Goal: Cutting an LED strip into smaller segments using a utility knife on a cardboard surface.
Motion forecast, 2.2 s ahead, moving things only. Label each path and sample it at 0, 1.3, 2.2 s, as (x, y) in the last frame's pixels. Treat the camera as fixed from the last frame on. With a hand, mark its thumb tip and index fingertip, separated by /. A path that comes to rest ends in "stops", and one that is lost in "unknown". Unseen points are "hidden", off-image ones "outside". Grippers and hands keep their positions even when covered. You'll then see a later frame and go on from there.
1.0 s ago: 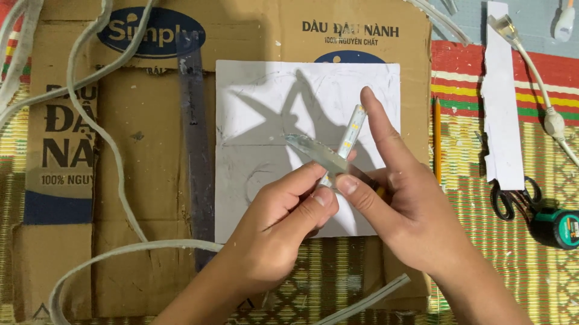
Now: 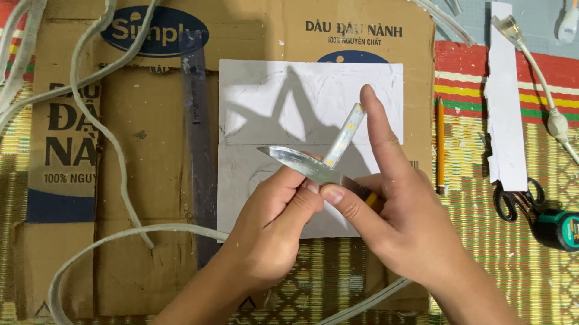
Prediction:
white LED strip: (342, 140) (344, 159) (311, 157)
knife with yellow handle: (323, 174) (387, 136) (358, 150)
left hand: (317, 182)/(342, 188) (324, 180)/(348, 179) (295, 173)/(313, 194)
right hand: (328, 189)/(368, 86) (382, 143)/(382, 101) (361, 155)/(379, 123)

